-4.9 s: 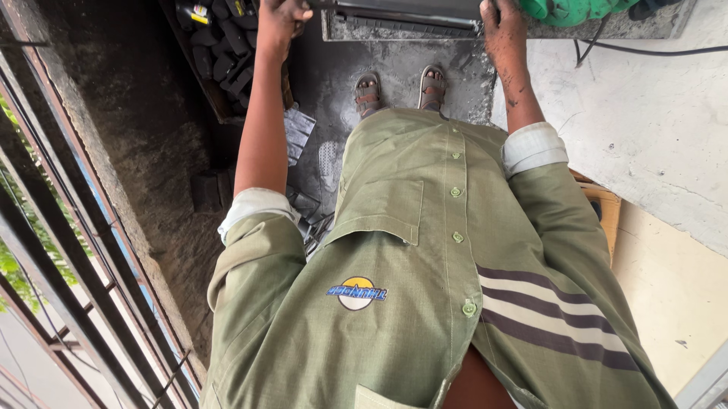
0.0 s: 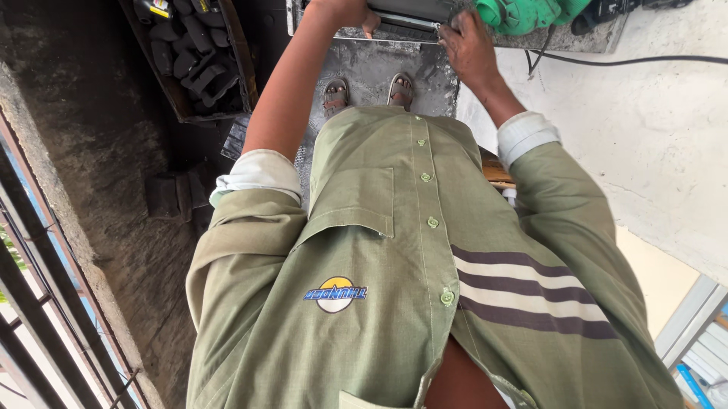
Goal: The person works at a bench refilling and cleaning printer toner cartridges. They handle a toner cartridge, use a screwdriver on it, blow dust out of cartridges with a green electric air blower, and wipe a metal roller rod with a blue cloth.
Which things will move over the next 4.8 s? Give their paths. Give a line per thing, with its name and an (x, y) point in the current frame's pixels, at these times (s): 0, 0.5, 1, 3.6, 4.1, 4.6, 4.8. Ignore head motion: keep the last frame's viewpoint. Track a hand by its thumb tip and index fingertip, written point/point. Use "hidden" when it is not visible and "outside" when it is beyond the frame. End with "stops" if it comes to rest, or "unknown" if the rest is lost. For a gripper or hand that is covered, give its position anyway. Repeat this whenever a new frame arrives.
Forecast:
black toner cartridge section: (407, 14) (410, 18) (409, 22) outside outside outside outside
right hand: (441, 43)/(442, 32) (435, 48)/(441, 32) (428, 46)/(443, 35) outside unknown

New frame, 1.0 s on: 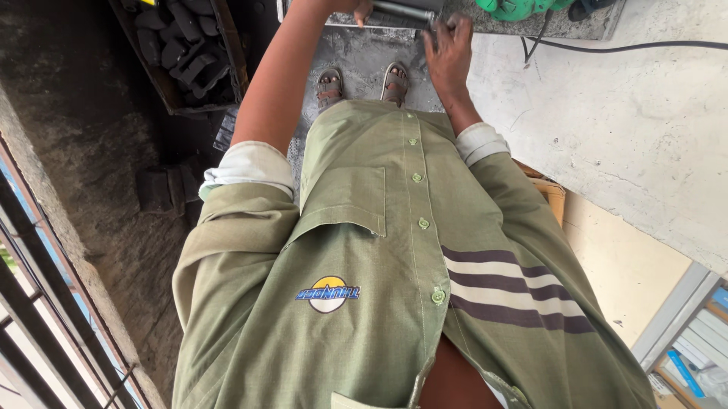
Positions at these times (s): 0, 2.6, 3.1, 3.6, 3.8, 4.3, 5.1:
black toner cartridge section: (403, 9) outside outside outside outside outside outside
left hand: (379, 11)/(373, 17) (368, 203)/(363, 206) (371, 203)/(366, 204) (358, 201)/(352, 202) (334, 188)/(327, 185) (169, 92)/(161, 81) outside
right hand: (423, 34)/(438, 23) outside unknown

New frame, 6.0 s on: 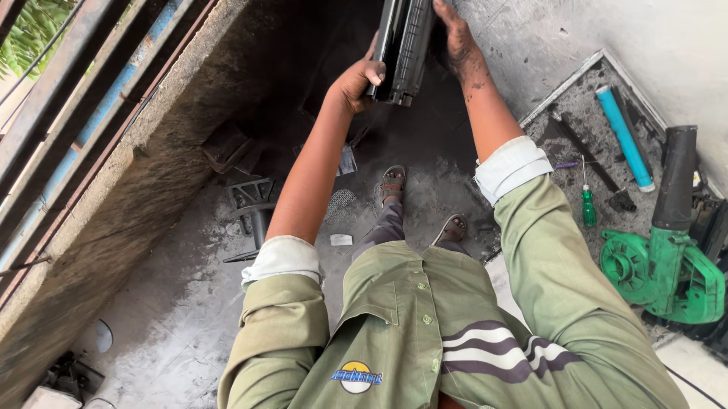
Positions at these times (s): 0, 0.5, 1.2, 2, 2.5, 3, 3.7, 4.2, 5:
black toner cartridge section: (403, 45) (372, 39) (398, 49) (423, 48) (407, 58) (425, 83) (438, 91) (441, 108) (438, 112)
green electric air blower: (662, 267) (662, 267) (648, 250) (526, 246) (523, 248) (533, 261) (569, 296) (583, 300) (572, 285)
left hand: (383, 74)/(384, 23) (370, 74)/(348, 13) (400, 75)/(381, 29) (404, 45)/(431, 31) (403, 57)/(416, 37) (430, 77)/(410, 44) (447, 106)/(406, 62) (431, 128)/(429, 66) (429, 135)/(421, 77)
right hand: outside (548, 114)/(558, 105) (664, 270)/(683, 264) (552, 262)/(564, 247) (545, 265)/(558, 246) (560, 281)/(572, 260) (593, 315)/(613, 295) (599, 311)/(631, 290) (596, 296)/(618, 277)

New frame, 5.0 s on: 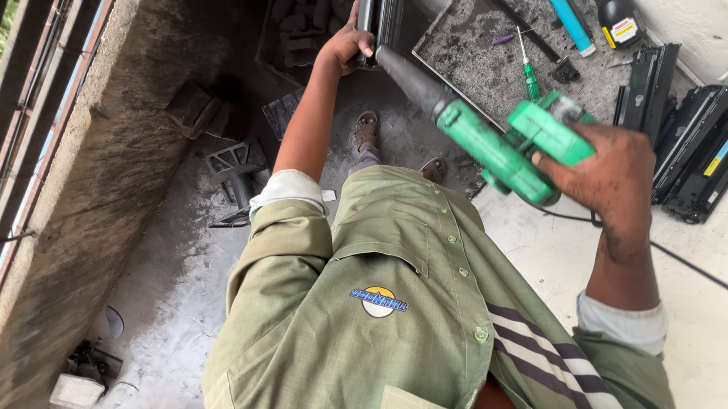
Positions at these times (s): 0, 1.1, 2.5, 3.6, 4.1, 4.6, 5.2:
black toner cartridge section: (380, 23) (349, 31) (338, 31) (452, 47) (496, 94) (488, 90) (504, 86)
green electric air blower: (508, 148) (516, 85) (500, 66) (592, 150) (566, 140) stops
left hand: (373, 46)/outside (347, 59)/outside (337, 62)/outside (389, 87)/(406, 30) (402, 92)/(458, 70) (404, 85)/(459, 74) (431, 72)/(471, 49)
right hand: (538, 159)/(558, 137) (555, 89)/(579, 73) (533, 69)/(559, 41) (599, 191)/(615, 173) (576, 172)/(592, 158) unknown

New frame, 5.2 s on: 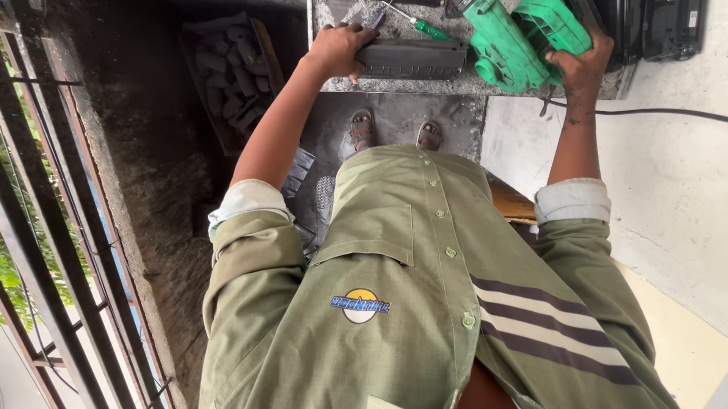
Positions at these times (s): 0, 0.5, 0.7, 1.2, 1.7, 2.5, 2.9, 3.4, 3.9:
green electric air blower: (518, 43) (518, 42) (521, 41) (516, 48) (516, 38) (548, 83) (537, 78) (514, 35) (524, 37)
long thin toner-coated metal rod: (415, 2) (415, 2) (415, 2) (386, 5) outside outside outside outside (345, 5)
left hand: (356, 75)/(374, 30) (357, 82)/(374, 31) (355, 49)/(353, 8) outside outside outside unknown
right hand: (556, 55)/(556, 34) (558, 55)/(565, 32) (556, 55)/(561, 39) (551, 71)/(568, 47) (544, 60)/(544, 49) (573, 108)/(578, 97) (562, 99)/(567, 83) (539, 50)/(549, 36) (558, 58)/(600, 26)

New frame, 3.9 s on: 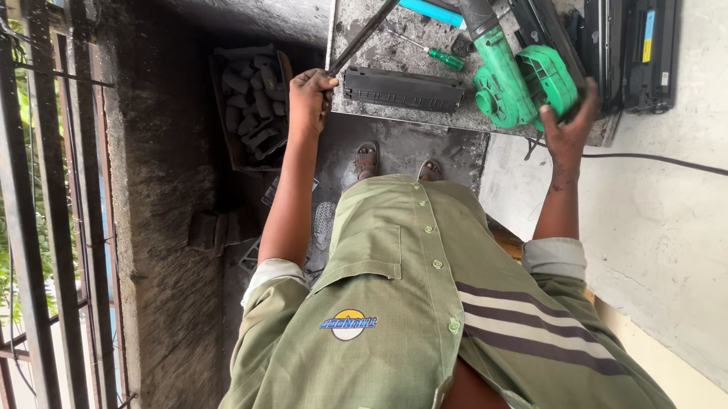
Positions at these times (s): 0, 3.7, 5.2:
green electric air blower: (519, 82) (533, 82) (469, 165)
long thin toner-coated metal rod: (362, 38) (354, 42) (253, 144)
left hand: (332, 78)/(328, 84) (341, 89)/(335, 100) (285, 132)/(296, 143)
right hand: (550, 107)/(587, 82) (441, 9)/outside (507, 167)/(509, 148)

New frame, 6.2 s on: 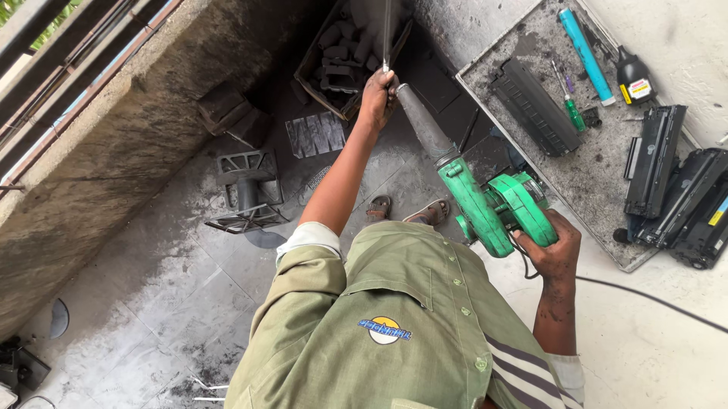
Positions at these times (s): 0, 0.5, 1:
long thin toner-coated metal rod: (387, 36) (385, 53) (386, 59)
left hand: (393, 66)/(390, 78) (393, 79)/(389, 90) (394, 84)/(387, 94)

